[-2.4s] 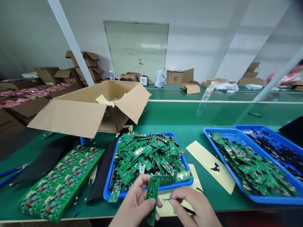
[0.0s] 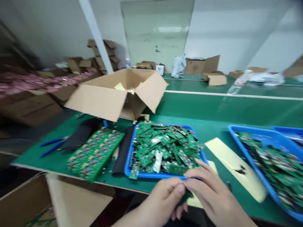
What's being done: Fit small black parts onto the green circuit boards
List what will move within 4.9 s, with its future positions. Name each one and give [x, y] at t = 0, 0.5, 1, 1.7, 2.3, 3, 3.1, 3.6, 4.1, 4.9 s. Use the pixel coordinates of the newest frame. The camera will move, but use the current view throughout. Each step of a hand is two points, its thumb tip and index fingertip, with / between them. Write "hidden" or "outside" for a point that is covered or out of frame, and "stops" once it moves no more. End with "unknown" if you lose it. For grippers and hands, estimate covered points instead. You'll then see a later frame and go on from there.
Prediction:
green circuit board: [186, 194] [185, 186] [169, 167] [180, 179] [180, 181] [177, 178] [178, 179] [181, 176] [181, 177] [179, 179]
thin black strip: [195, 179] [189, 185] [181, 192] [184, 187] [182, 184] [233, 166] [238, 164] [231, 175] [194, 185] [191, 183]
left hand: [187, 183]/[187, 206] [182, 196]/[187, 185] [167, 175]/[173, 160] [172, 180]/[182, 170] [178, 188]/[183, 171] [174, 174]/[187, 171] [178, 176]/[190, 182] [183, 180]/[191, 189] [172, 172]/[187, 171] [166, 177]/[180, 179]

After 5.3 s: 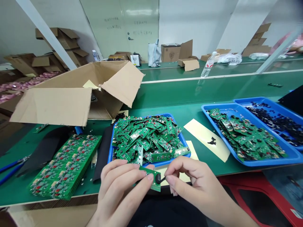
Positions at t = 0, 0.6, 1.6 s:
green circuit board: [149, 178] [153, 184] [149, 170]
thin black strip: [162, 180] [159, 185] [155, 176]
left hand: [142, 182]/[151, 180] [148, 178]/[155, 182] [143, 166]/[148, 152]
right hand: [168, 178]/[168, 182] [159, 183]/[163, 183] [155, 175]/[163, 179]

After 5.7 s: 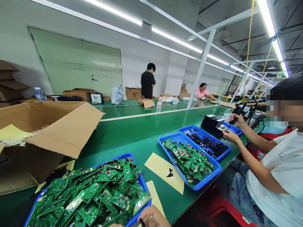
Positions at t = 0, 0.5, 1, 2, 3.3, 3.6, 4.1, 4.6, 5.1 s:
thin black strip: hidden hidden hidden [147, 201] outside outside outside outside outside

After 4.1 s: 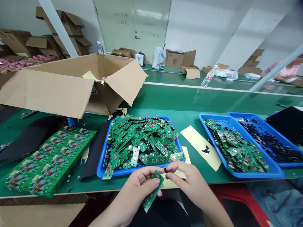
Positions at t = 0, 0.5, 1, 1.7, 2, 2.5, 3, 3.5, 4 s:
green circuit board: [152, 191] [153, 178] [157, 177] [156, 173] [154, 169] [153, 167] [152, 167] [154, 172] [155, 165]
thin black strip: [166, 170] [165, 168] [163, 171] [158, 165] [156, 161] [156, 164] [156, 166] [159, 170] [167, 170]
left hand: [165, 179]/[166, 173] [159, 167]/[161, 157] [161, 169]/[164, 157] [157, 162]/[161, 154] [156, 161]/[160, 155] [155, 167]/[160, 159] [152, 169]/[157, 163] [157, 171]/[158, 183] [154, 172]/[164, 157]
right hand: [167, 173]/[165, 167] [169, 172]/[164, 177] [167, 170]/[162, 175] [164, 167]/[158, 165] [164, 166]/[157, 161] [169, 163]/[166, 153] [166, 168]/[159, 169] [167, 165]/[160, 167] [181, 202]/[171, 185]

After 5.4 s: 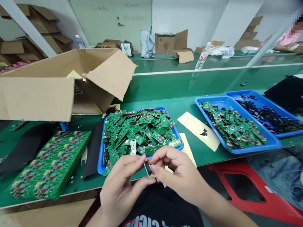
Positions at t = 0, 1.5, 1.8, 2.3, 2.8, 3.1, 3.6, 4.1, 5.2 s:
green circuit board: [148, 169] [149, 166] [149, 167] [149, 167] [149, 167] [151, 169] [152, 164] hidden [151, 166]
thin black strip: [150, 170] [153, 162] [154, 165] [158, 172] [153, 169] [153, 171] [169, 168] hidden [147, 157]
left hand: [150, 177]/[146, 158] [152, 161]/[153, 181] [153, 166]/[162, 157] [148, 170]/[154, 166] [144, 167]/[147, 161] [148, 173]/[149, 163] [150, 172]/[150, 152] [150, 163]/[157, 154] [142, 161]/[146, 158]
right hand: [151, 170]/[150, 166] [159, 157]/[152, 163] [169, 165]/[166, 150] [161, 169]/[154, 159] [156, 172]/[156, 169] [157, 174]/[157, 173] [157, 168]/[155, 172] [155, 162]/[152, 169] [161, 174]/[158, 171]

